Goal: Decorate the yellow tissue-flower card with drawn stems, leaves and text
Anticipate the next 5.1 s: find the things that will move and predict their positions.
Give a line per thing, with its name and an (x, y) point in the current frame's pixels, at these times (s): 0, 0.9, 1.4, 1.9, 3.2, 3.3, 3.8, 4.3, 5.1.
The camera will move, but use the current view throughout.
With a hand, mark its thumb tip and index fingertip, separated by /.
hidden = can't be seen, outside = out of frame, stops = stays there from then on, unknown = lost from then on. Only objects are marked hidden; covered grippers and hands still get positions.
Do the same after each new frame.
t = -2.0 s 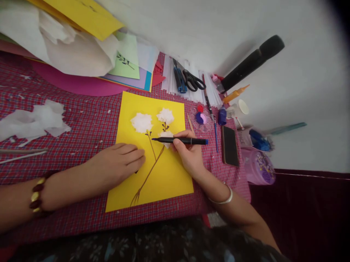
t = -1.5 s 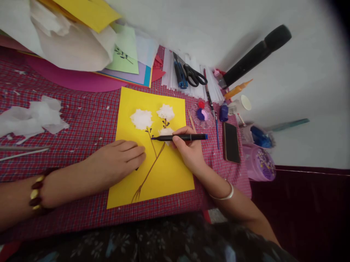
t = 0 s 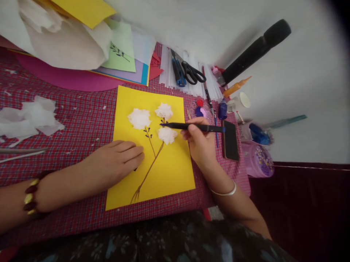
black marker with blue end: (193, 127) (224, 120) (183, 148) (182, 149) (182, 148) (195, 142) (224, 121) (216, 123) (187, 158)
black marker cap: (135, 170) (132, 171) (137, 185) stops
left hand: (128, 159)/(139, 161) (129, 161)/(140, 162) (135, 173)/(146, 174) (135, 173)/(146, 174) (135, 172)/(146, 174) (135, 172)/(145, 175) (127, 171)/(144, 173) (135, 173)/(144, 175) (134, 173)/(146, 176)
right hand: (187, 123)/(187, 123) (219, 116)/(219, 116) (176, 146)/(175, 143) (174, 148)/(173, 146) (175, 145)/(174, 144) (189, 139)/(186, 137) (225, 119)/(223, 118) (214, 121)/(214, 118) (181, 157)/(179, 152)

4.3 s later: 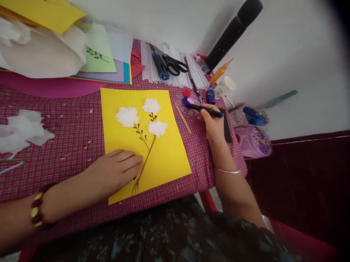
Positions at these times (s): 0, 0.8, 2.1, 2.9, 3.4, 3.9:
black marker with blue end: (205, 110) (179, 146) (171, 151) (184, 140) (225, 112) (209, 110)
black marker cap: (135, 178) (135, 178) (136, 177) (135, 178) (111, 167) hidden
left hand: (132, 167)/(142, 168) (130, 167)/(143, 169) (132, 166)/(143, 167) (130, 167)/(143, 169) (121, 156)/(116, 164) unknown
right hand: (202, 108)/(203, 105) (173, 146)/(172, 142) (165, 155)/(162, 149) (183, 138)/(179, 136) (220, 109)/(216, 109) (204, 106)/(204, 106)

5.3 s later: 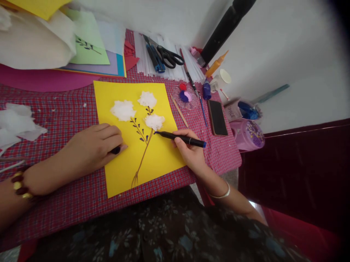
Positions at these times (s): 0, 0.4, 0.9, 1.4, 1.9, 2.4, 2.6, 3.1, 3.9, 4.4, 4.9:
black marker with blue end: (181, 138) (182, 134) (174, 134) (189, 131) (206, 102) (205, 120) (188, 149) (180, 149) (214, 102) (209, 106) (180, 162)
left hand: (123, 145)/(120, 146) (121, 145)/(124, 145) (122, 145)/(124, 145) (121, 144)/(124, 145) (121, 143)/(127, 143) stops
right hand: (175, 138)/(173, 134) (178, 134)/(177, 131) (169, 135)/(169, 130) (186, 129)/(185, 127) (200, 100)/(201, 99) (201, 118)/(197, 114) (182, 148)/(180, 142) (173, 150)/(172, 143) (209, 100)/(210, 98) (208, 104)/(206, 101) (176, 161)/(174, 157)

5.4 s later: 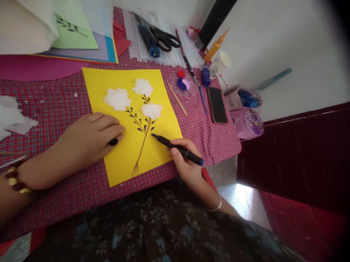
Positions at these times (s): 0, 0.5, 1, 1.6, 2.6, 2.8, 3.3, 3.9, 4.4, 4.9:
black marker with blue end: (178, 148) (176, 156) (174, 157) (215, 102) (201, 92) (206, 92) (174, 148) (177, 164) (173, 167) (175, 166)
right hand: (171, 150)/(170, 144) (170, 158)/(168, 153) (167, 158)/(165, 154) (211, 100)/(211, 99) (200, 89)/(200, 88) (206, 90)/(204, 88) (175, 147)/(173, 143) (172, 165)/(171, 159) (166, 167)/(167, 164) (168, 167)/(169, 163)

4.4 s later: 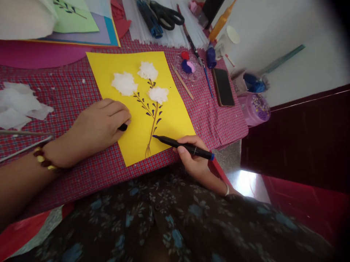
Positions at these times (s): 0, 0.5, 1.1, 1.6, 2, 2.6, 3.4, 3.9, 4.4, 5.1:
black marker with blue end: (184, 146) (185, 146) (184, 146) (188, 145) (194, 140) (184, 147) (187, 147) (190, 145) (229, 62) (210, 66)
right hand: (178, 147)/(179, 143) (179, 146)/(180, 143) (176, 146)/(178, 143) (186, 145)/(185, 142) (190, 138)/(188, 134) (177, 148)/(176, 144) (181, 148)/(182, 144) (186, 144)/(187, 141) (228, 55)/(226, 60) (205, 63)/(204, 65)

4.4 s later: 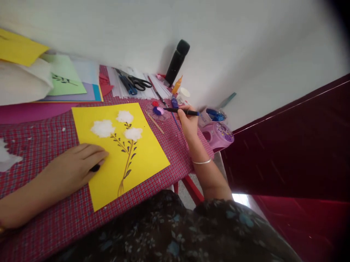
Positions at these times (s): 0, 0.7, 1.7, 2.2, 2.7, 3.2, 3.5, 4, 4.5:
black marker with blue end: (181, 111) (172, 112) (173, 112) (169, 112) stops
black marker cap: (95, 168) (93, 170) (151, 121) stops
left hand: (97, 162)/(107, 159) (96, 163)/(108, 160) (152, 121)/(155, 122) stops
right hand: (178, 108)/(180, 110) (168, 111)/(168, 111) (169, 112)/(169, 113) (165, 111)/(164, 110) (166, 108)/(165, 107) stops

